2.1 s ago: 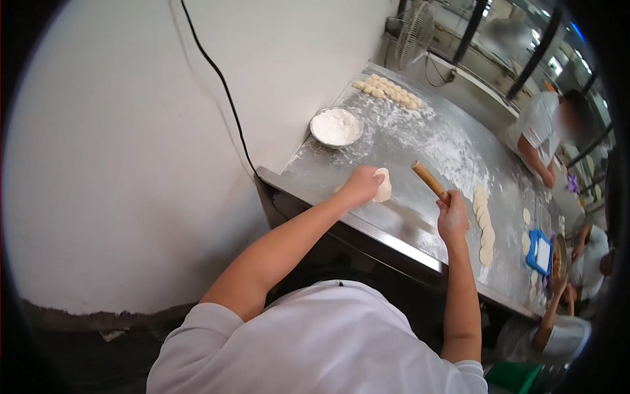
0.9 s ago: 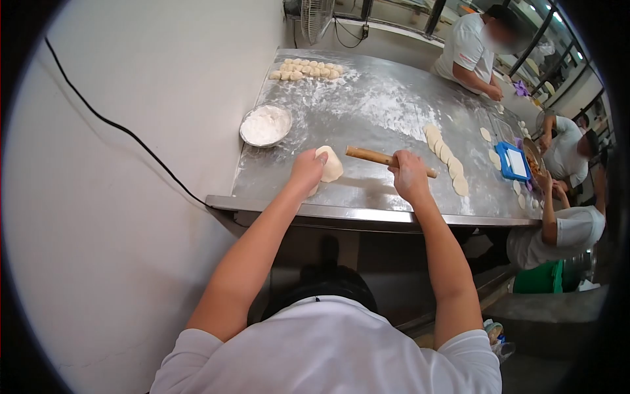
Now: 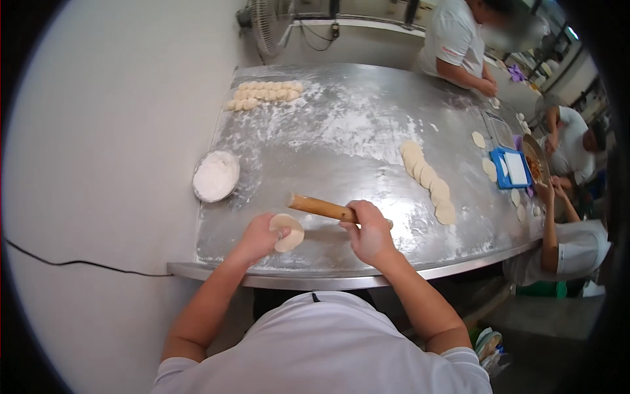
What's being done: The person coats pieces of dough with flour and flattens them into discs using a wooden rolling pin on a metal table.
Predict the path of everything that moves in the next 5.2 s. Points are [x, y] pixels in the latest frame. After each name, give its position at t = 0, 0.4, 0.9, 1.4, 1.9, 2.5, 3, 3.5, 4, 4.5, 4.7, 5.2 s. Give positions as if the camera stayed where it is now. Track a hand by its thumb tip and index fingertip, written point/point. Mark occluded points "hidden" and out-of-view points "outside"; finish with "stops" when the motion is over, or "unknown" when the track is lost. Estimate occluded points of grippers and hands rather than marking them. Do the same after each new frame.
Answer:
wooden rolling pin: [341, 213] [367, 207] [358, 231] [356, 228] [355, 233] [347, 247] [355, 229] [341, 223] [349, 205] [347, 204] [347, 203] [352, 197]
flat dough disc: [286, 232] [310, 211] [311, 199] [320, 211] [320, 210] [441, 192] stops
small dough piece: hidden hidden hidden hidden hidden hidden [265, 239] [291, 217] [300, 217] [227, 176] [234, 162] [290, 198]
left hand: [287, 229]/[288, 223] [319, 200]/[324, 198] [325, 185]/[327, 187] [332, 194]/[334, 198] [333, 197]/[334, 197] [434, 195]/[435, 191] [268, 228]/[265, 211] [293, 230]/[292, 213] [303, 231]/[306, 212] [228, 179]/[223, 169] [235, 165]/[239, 162] [294, 190]/[291, 186]
right hand: [345, 221]/[348, 208] [365, 217]/[368, 206] [359, 237]/[355, 231] [356, 237]/[352, 228] [357, 240]/[352, 234] [345, 251]/[344, 248] [358, 234]/[354, 227] [339, 231]/[342, 224] [347, 212]/[349, 204] [346, 211]/[347, 201] [346, 210]/[348, 200] [351, 204]/[353, 194]

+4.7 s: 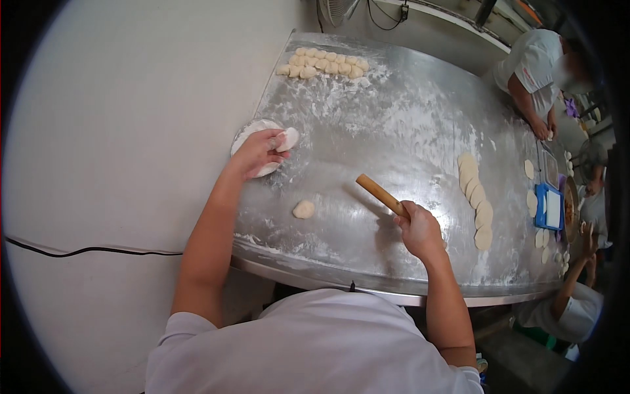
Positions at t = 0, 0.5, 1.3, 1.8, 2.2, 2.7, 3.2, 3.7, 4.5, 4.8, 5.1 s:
wooden rolling pin: [402, 211] [408, 205] [410, 223] [384, 206] [374, 184] [375, 179] [376, 190] [381, 204] [370, 173] [382, 213] [374, 198]
small dough piece: [286, 139] [339, 189] [357, 195] [356, 203] [354, 198] [356, 195] [357, 195] [358, 195] [351, 184] [354, 191] [352, 196]
left hand: [286, 142]/[290, 139] [346, 182]/[342, 175] [362, 195]/[358, 187] [359, 200]/[354, 195] [355, 179]/[348, 182] [358, 181]/[348, 186] [356, 188]/[346, 188] [351, 194]/[342, 190] [344, 176]/[337, 175] [349, 185]/[347, 177] [348, 190]/[344, 184]
right hand: [399, 218]/[402, 207] [406, 213]/[410, 202] [411, 229]/[408, 219] [376, 207]/[380, 183] [362, 160]/[370, 139] [361, 146]/[375, 127] [365, 165]/[376, 144] [377, 198]/[380, 180] [356, 137]/[371, 121] [383, 217]/[385, 199] [365, 183]/[370, 160]

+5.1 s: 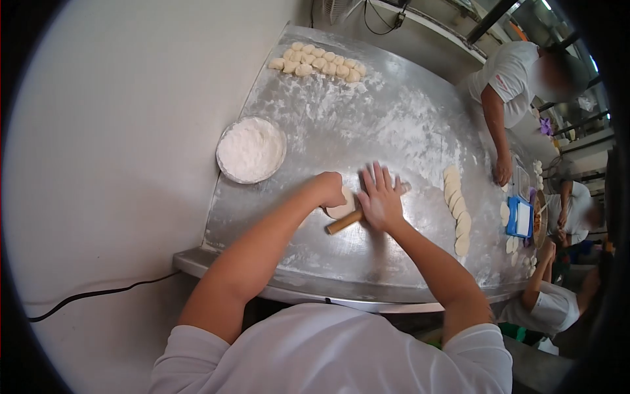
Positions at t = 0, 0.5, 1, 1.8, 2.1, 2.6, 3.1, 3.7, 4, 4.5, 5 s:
wooden rolling pin: [368, 209] [373, 223] [369, 220] [372, 236] [362, 267] [377, 254] [383, 244] [388, 241] [387, 242] [388, 240] [377, 223]
small dough piece: [340, 203] [339, 205] [338, 200] [327, 194] [354, 226] [464, 224] stops
small dough piece: [299, 220] [299, 220] [299, 220] [299, 220] [303, 217] [309, 212] [314, 207] [352, 165] [343, 199] [344, 194] [334, 214]
left hand: [342, 200]/[336, 192] [338, 198]/[331, 196] [342, 188]/[336, 187] [342, 194]/[333, 186] [375, 232]/[372, 226] [436, 208]/[433, 200] [315, 219]/[316, 201] [353, 175]/[356, 162] [351, 194]/[346, 180] [359, 179]/[345, 171] [340, 213]/[337, 207]
right hand: [360, 193]/[366, 170] [376, 222]/[379, 203] [372, 214]/[377, 196] [377, 245]/[375, 235] [364, 275]/[360, 266] [377, 263]/[374, 254] [382, 252]/[385, 244] [386, 249]/[390, 241] [384, 249]/[390, 243] [388, 246]/[391, 238] [364, 235]/[372, 211]

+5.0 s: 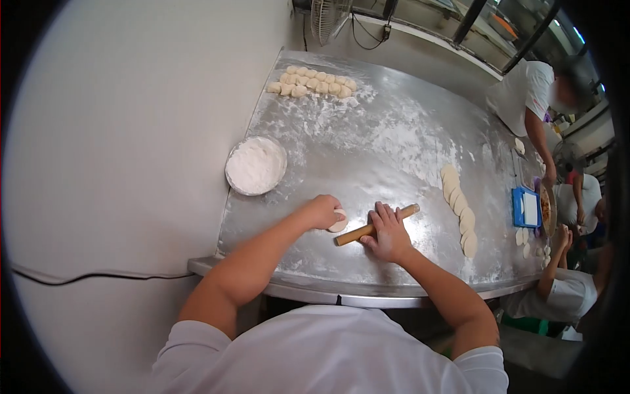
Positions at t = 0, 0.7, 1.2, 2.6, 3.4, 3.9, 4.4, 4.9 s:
wooden rolling pin: [377, 225] [375, 228] [367, 210] [367, 224] [350, 197] [354, 207] [367, 231] [367, 266]
small dough piece: [336, 220] [339, 210] [339, 206] [330, 207] [326, 207] [330, 207] [329, 203] [439, 246]
left hand: [342, 218]/[338, 213] [342, 206]/[340, 207] [339, 193]/[333, 196] [327, 206]/[320, 209] [333, 200]/[320, 200] [326, 203]/[318, 204] [329, 200]/[325, 196] [444, 248]/[443, 240]
right hand: [365, 236]/[371, 213] [371, 233]/[377, 212] [359, 196]/[368, 179] [367, 230]/[367, 211] [336, 169]/[347, 149] [345, 188]/[355, 168] [370, 235]/[371, 221] [368, 268]/[364, 264]

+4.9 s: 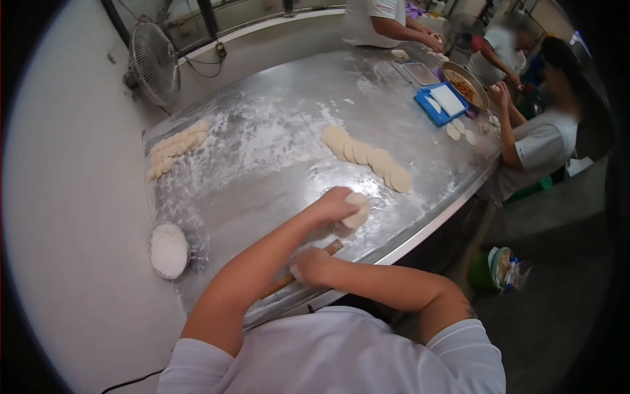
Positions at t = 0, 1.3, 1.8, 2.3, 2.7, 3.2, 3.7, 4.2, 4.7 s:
wooden rolling pin: [301, 271] [283, 242] [277, 243] [277, 247] [276, 240] [266, 237] [272, 230] stops
handful of dough balls: [196, 135] [196, 135] [193, 134] [199, 135] [198, 136] [232, 222] [221, 223] stops
handful of dough balls: [162, 164] [162, 164] [162, 164] [162, 164] [162, 164] [162, 164] [156, 166] [161, 167] [193, 199]
left hand: [358, 210]/[356, 201] [192, 170]/[185, 168] [204, 139]/[185, 128] [206, 132]/[196, 126] [205, 136]/[199, 131] [238, 231]/[241, 214] [177, 163]/[159, 151] [173, 158]/[163, 151] [204, 202]/[197, 193]
right hand: [301, 273]/[299, 270] [283, 250]/[288, 241] [273, 258]/[273, 240] [276, 258]/[276, 243] [272, 254]/[277, 240] [264, 240]/[270, 238] [267, 234]/[273, 230] stops

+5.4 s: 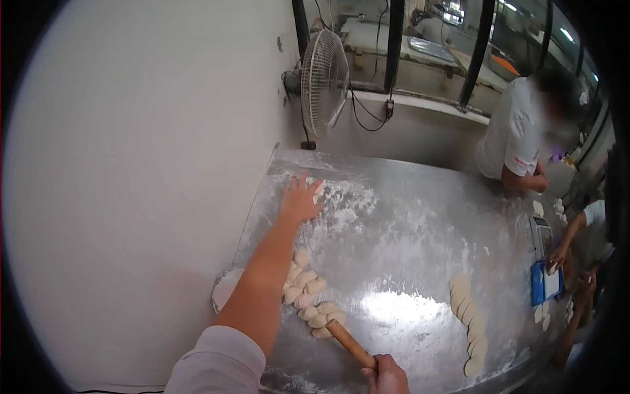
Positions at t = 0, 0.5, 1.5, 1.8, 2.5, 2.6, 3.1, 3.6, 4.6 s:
wooden rolling pin: [372, 364] [376, 363] [396, 363] [395, 365] [387, 368] [388, 368] [402, 359] [419, 353] [379, 343]
handful of dough balls: [309, 192] [306, 255] [299, 256] stops
small dough piece: hidden hidden [326, 304] [306, 283] [245, 296] [249, 297] [348, 352] [351, 342] [353, 357]
left hand: [322, 205]/[318, 180] [318, 262]/[318, 245] [331, 307]/[328, 301] [314, 282]/[312, 273] [253, 306]/[249, 291] [259, 308]/[257, 294] [352, 363]/[354, 346] [372, 328]/[363, 325] [363, 348]/[351, 346]
right hand: [366, 368]/[372, 360] [371, 370]/[380, 361] [390, 368]/[397, 360] [390, 370]/[397, 361] [382, 375]/[389, 366] [382, 375]/[390, 366] [396, 367]/[403, 358] [413, 361]/[422, 353] [364, 325]/[375, 303]

